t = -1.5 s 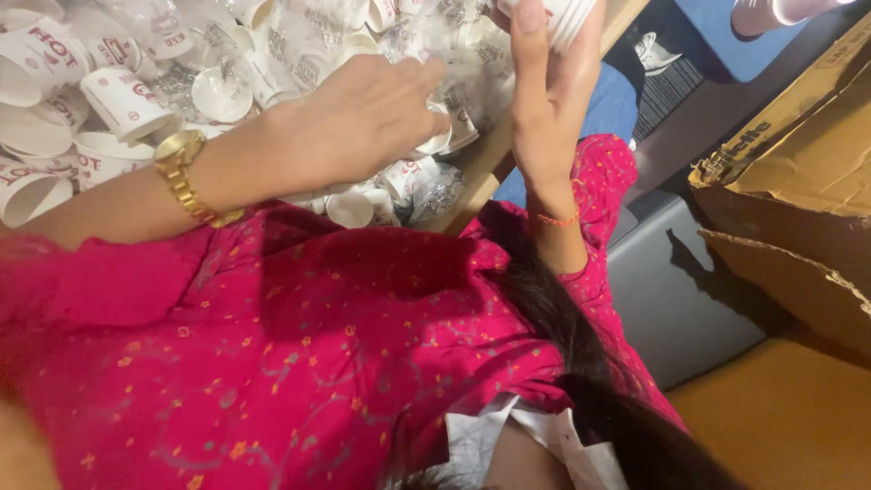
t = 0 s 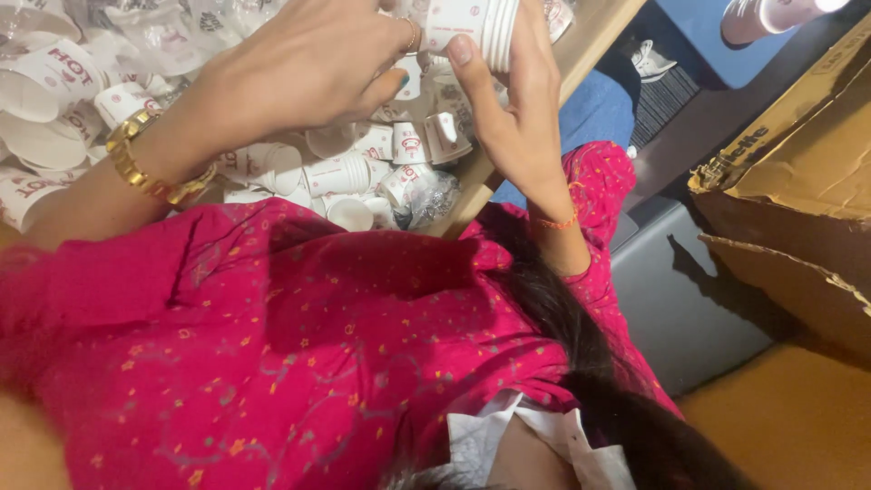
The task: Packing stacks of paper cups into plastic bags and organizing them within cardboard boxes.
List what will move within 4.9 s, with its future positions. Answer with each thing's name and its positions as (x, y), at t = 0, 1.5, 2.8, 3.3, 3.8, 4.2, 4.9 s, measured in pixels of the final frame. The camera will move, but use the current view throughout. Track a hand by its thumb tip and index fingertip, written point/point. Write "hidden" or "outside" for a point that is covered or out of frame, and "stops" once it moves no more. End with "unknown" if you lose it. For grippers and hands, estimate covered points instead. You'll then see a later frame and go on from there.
stack of white paper cups: (470, 27) (465, 38) (490, 33) (535, 48) (524, 49) (506, 45) (552, 35)
right hand: (459, 41)/(474, 13) (475, 43)/outside (470, 49)/(504, 18) (495, 40)/(493, 23) (490, 43)/(509, 22) (490, 42)/(518, 11) (537, 50)/(561, 3)

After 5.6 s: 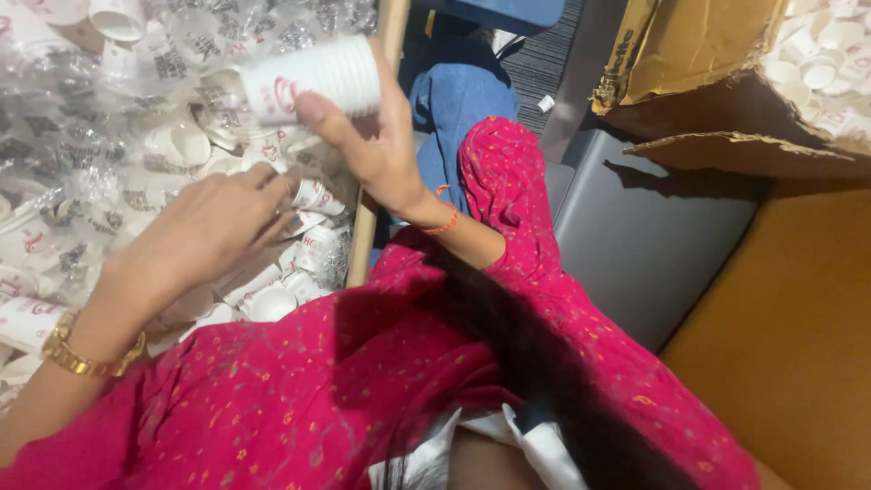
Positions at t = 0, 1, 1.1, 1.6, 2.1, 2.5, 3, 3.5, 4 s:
stack of white paper cups: (313, 82) outside outside hidden hidden hidden hidden hidden hidden
white paper cup: hidden (160, 119) (153, 126) (111, 108) hidden hidden hidden hidden hidden
short stack of white paper cups: hidden hidden hidden hidden (256, 175) (261, 173) (252, 151) (257, 140) (246, 139)
left hand: (288, 215)/(275, 187) (190, 139)/(159, 133) (192, 136)/(160, 131) (158, 123)/(139, 122) (217, 171)/(206, 161) (232, 208)/(217, 204) (239, 187)/(211, 177) (232, 213)/(235, 204) (188, 161)/(131, 78)
right hand: (304, 113)/(319, 71) outside outside outside (244, 200)/(236, 135) (252, 207)/(300, 180) (247, 186)/(282, 162) (251, 176)/(275, 149) (263, 176)/(281, 154)

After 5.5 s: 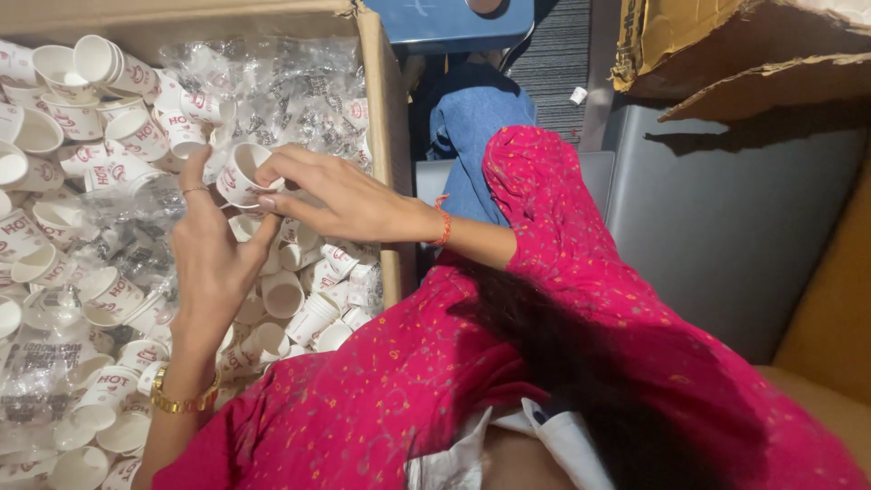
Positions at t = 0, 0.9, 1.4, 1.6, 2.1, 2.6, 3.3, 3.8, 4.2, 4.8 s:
short stack of white paper cups: (249, 174) (284, 241) (260, 217) (250, 189) (275, 225) (287, 219) (284, 207) (291, 218) (296, 220) (301, 224)
white paper cup: hidden hidden (136, 154) (217, 202) hidden hidden hidden hidden hidden hidden
left hand: (270, 210)/(200, 147) (43, 182)/(44, 173) (159, 175)/(133, 183) (229, 224)/(181, 170) (66, 163)/(37, 135) (54, 152)/outside (240, 201)/(245, 191) (191, 182)/(177, 152) (196, 215)/(193, 206) (136, 191)/(82, 143)
right hand: (269, 203)/(268, 182) (276, 270)/(301, 236) (257, 252)/(267, 218) (255, 222)/(263, 187) (263, 255)/(283, 218) (277, 247)/(292, 215) (272, 241)/(279, 179) (279, 239)/(276, 183) (283, 245)/(285, 198) (286, 249)/(294, 203)

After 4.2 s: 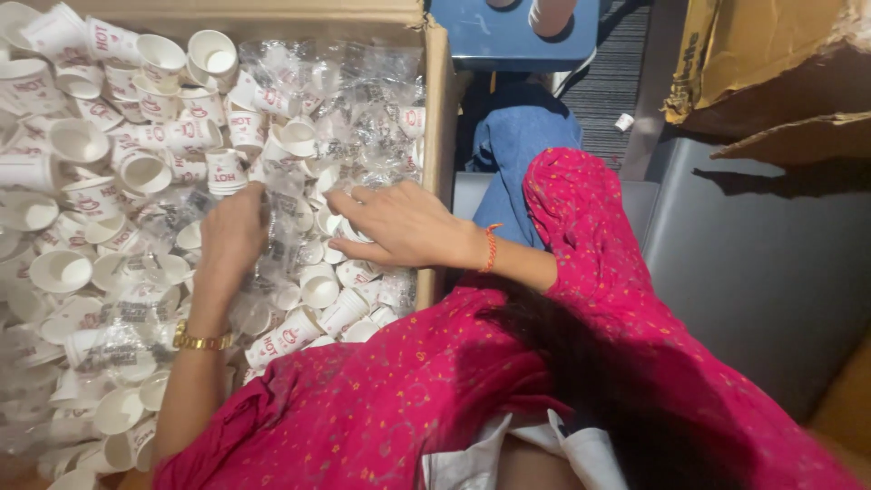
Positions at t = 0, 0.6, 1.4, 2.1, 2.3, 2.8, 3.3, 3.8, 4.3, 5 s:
few nested paper cups: hidden hidden (204, 156) (231, 173) (244, 178) (250, 196) (303, 209) (326, 218) hidden hidden
left hand: (258, 210)/(257, 200) (212, 182)/(175, 136) (221, 172)/(176, 152) (241, 196)/(208, 161) (247, 193)/(218, 163) (253, 197)/(234, 170) (306, 222)/(289, 171) (339, 235)/(321, 194) (292, 200)/(297, 186) (218, 212)/(207, 190)
right hand: (336, 246)/(342, 203) (337, 250)/(350, 208) (337, 251)/(354, 211) (337, 252)/(354, 212) (336, 252)/(355, 214) (335, 254)/(351, 213) (352, 248)/(345, 198) (347, 253)/(335, 194) stops

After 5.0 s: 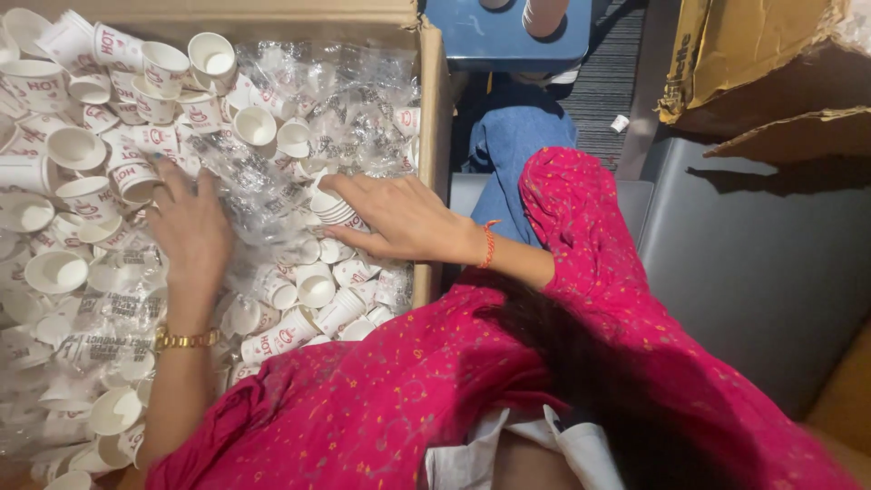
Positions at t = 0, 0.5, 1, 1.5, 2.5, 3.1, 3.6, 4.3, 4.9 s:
short stack of white paper cups: (336, 206) (337, 209) (335, 211) (329, 205) (544, 31) hidden hidden hidden hidden
left hand: (207, 203)/(197, 180) (184, 191)/(172, 172) (183, 181)/(173, 142) (307, 214)/(306, 194) (298, 242)/(291, 203) (264, 232)/(258, 230) (230, 231)/(239, 207) (211, 206)/(202, 202) (191, 200)/(161, 184)
right hand: (329, 231)/(327, 182) (331, 232)/(325, 181) (328, 235)/(323, 184) (331, 240)/(316, 158) (533, 47)/outside unknown

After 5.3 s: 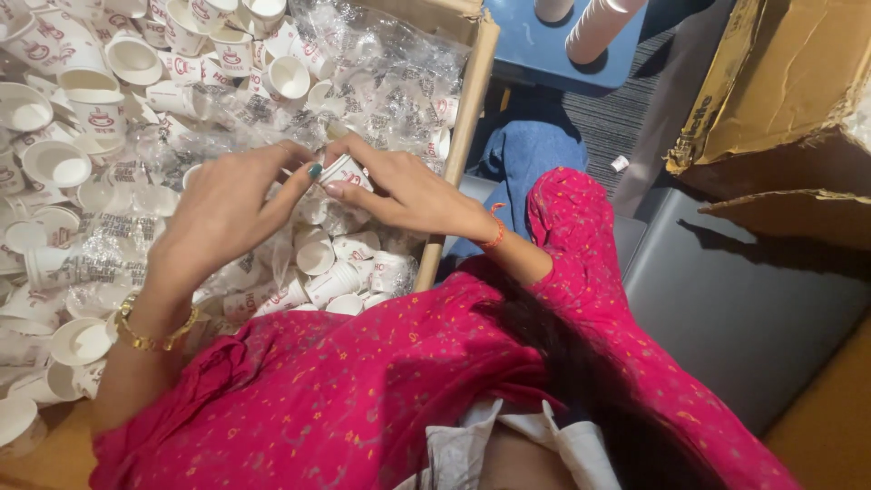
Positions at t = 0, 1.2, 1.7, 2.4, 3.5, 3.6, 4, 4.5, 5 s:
clear plastic bag: hidden (280, 234) (258, 245) (306, 216) (311, 221) (322, 233) (459, 222) (587, 288) (551, 206)
left hand: (305, 167)/(302, 157) (267, 224)/(270, 203) (243, 215)/(243, 222) (304, 179)/(258, 220) (240, 182)/(197, 138) (280, 178)/(232, 130) (455, 225)/(460, 194) (599, 170)/(624, 147) (579, 182)/(574, 174)
right hand: (334, 194)/(328, 154) outside outside (359, 251)/(360, 138) (395, 289)/(363, 205) (388, 249)/(368, 171) (492, 195)/(486, 183) (655, 200)/(625, 197) (628, 145)/(623, 145)

